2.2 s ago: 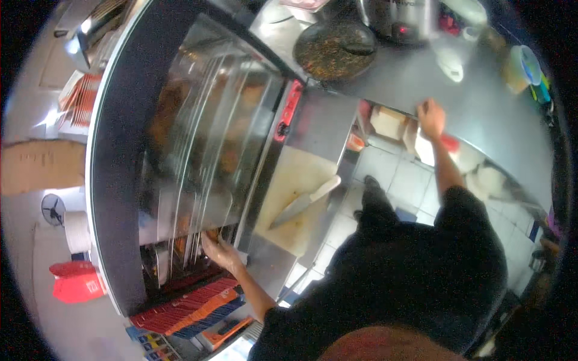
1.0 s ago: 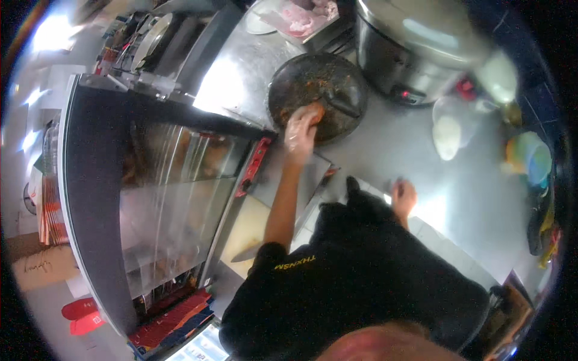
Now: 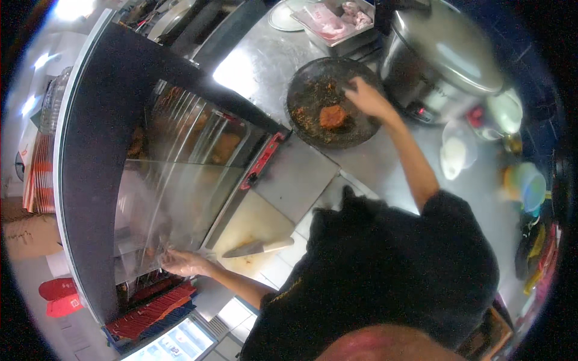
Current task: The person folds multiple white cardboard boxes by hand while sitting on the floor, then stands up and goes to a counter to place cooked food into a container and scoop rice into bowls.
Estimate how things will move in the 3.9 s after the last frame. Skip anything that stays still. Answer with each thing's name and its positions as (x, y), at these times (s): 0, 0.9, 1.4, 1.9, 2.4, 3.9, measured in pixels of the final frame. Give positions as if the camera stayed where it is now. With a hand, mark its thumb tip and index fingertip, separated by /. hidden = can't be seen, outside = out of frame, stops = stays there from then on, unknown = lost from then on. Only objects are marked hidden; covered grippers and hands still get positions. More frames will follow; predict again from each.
black stone pestle: (349, 89) (329, 106) (335, 104) (340, 99) (366, 99) hidden
sliding glass door: (170, 217) (171, 212) (172, 216) (166, 219) (172, 229) (168, 246)
left hand: (169, 247)/(164, 254) (164, 245)/(157, 254) (167, 248)/(162, 258) (170, 251)/(165, 261) (208, 165)/(201, 173) (172, 245)/(170, 250)
right hand: (348, 90)/(354, 78) (325, 103)/(332, 95) (327, 101)/(335, 97) (337, 109)/(345, 107) (364, 110)/(366, 93) (345, 118)/(350, 105)

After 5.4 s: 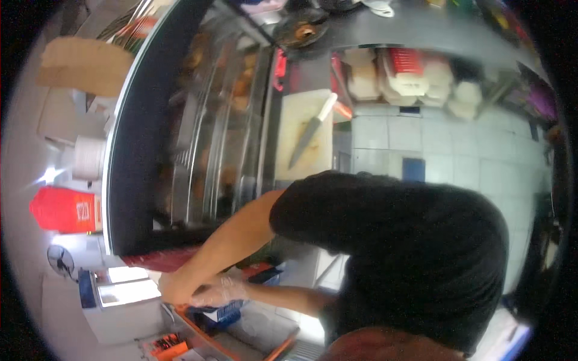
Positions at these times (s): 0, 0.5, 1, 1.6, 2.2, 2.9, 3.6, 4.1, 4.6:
fried chicken piece: (304, 31) (304, 31) (304, 31) (304, 31) (304, 24) (304, 14) (441, 36) (478, 27) (478, 27)
white and red takeaway box: hidden hidden (364, 88) (425, 44) (409, 35) (408, 38) (439, 44) (474, 38) (479, 31)
left hand: (196, 276)/(187, 289) (197, 251)/(187, 263) (316, 144)/(298, 145) (322, 29)/(312, 26) (318, 23)/(313, 24) (293, 18)/(293, 20) (443, 23)/(440, 25) (408, 17)/(408, 20) (377, 28)/(376, 32)
right hand: (193, 303)/(184, 292) (140, 346)/(137, 351) (388, 93)/(383, 93) (421, 53)/(417, 50) (399, 39)/(396, 35) (413, 46)/(411, 44) (454, 51)/(452, 48) (455, 19)/(455, 17) (439, 22)/(439, 20)

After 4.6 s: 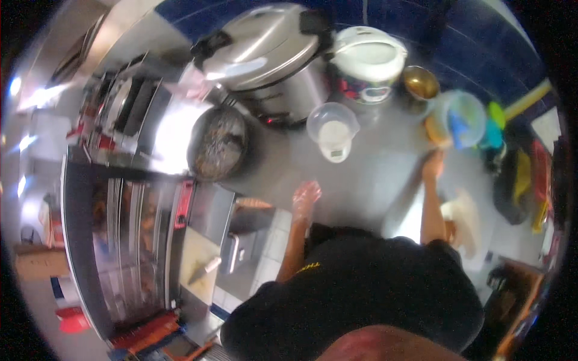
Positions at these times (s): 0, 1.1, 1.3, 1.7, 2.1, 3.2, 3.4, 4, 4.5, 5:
clear plastic water tub: (459, 119) (475, 115) (475, 118) (485, 115) (501, 150) (469, 139) stops
blue rice scoop: (458, 127) (458, 127) (471, 122) (485, 122) (501, 155) (465, 136) stops
plastic tub of orange food with teal spoon: (437, 131) (437, 131) (437, 131) (437, 131) (451, 123) (377, 176) (372, 181) stops
small floral rice cooker with white lid: (368, 63) (368, 63) (368, 63) (368, 63) (368, 63) (386, 73) (391, 85) (406, 97) (410, 95) (404, 100)
left hand: (306, 185)/(308, 179) (318, 173)/(321, 169) (358, 159)/(358, 155) (426, 142)/(428, 130) (444, 133)/(447, 122) (365, 197)/(363, 187) (360, 199)/(357, 194) (359, 203)/(358, 196) (359, 203)/(358, 192) (356, 190)/(355, 178)
right hand: (430, 152)/(434, 147) (454, 115)/(466, 112) (457, 127)/(467, 120) (480, 133)/(482, 129) (495, 161)/(497, 157) (363, 57)/(371, 50) (370, 74)/(376, 70) (392, 82)/(400, 83) (468, 42)/(458, 43) (458, 147)/(460, 151)

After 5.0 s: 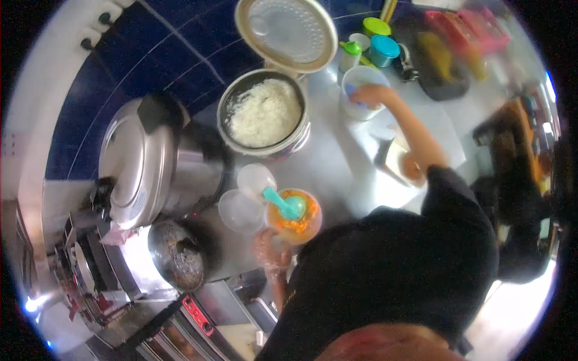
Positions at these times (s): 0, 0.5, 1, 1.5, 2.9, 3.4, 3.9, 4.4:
blue rice scoop: (356, 95) (367, 68) (282, 101) (251, 112) (258, 128) (257, 113) (289, 190) (299, 214)
left hand: (285, 239)/(275, 230) (272, 245)/(263, 237) (270, 184)/(235, 176) (283, 152)/(233, 140) (281, 154)/(230, 143) (244, 155)/(214, 151) (227, 202)/(214, 195) (238, 210)/(226, 204)
right hand: (355, 102)/(360, 101) (397, 73)/(390, 72) (312, 109)/(319, 113) (282, 102)/(279, 97) (280, 107)/(275, 106) (285, 95)/(283, 94) (320, 161)/(310, 157) (334, 196)/(318, 197)

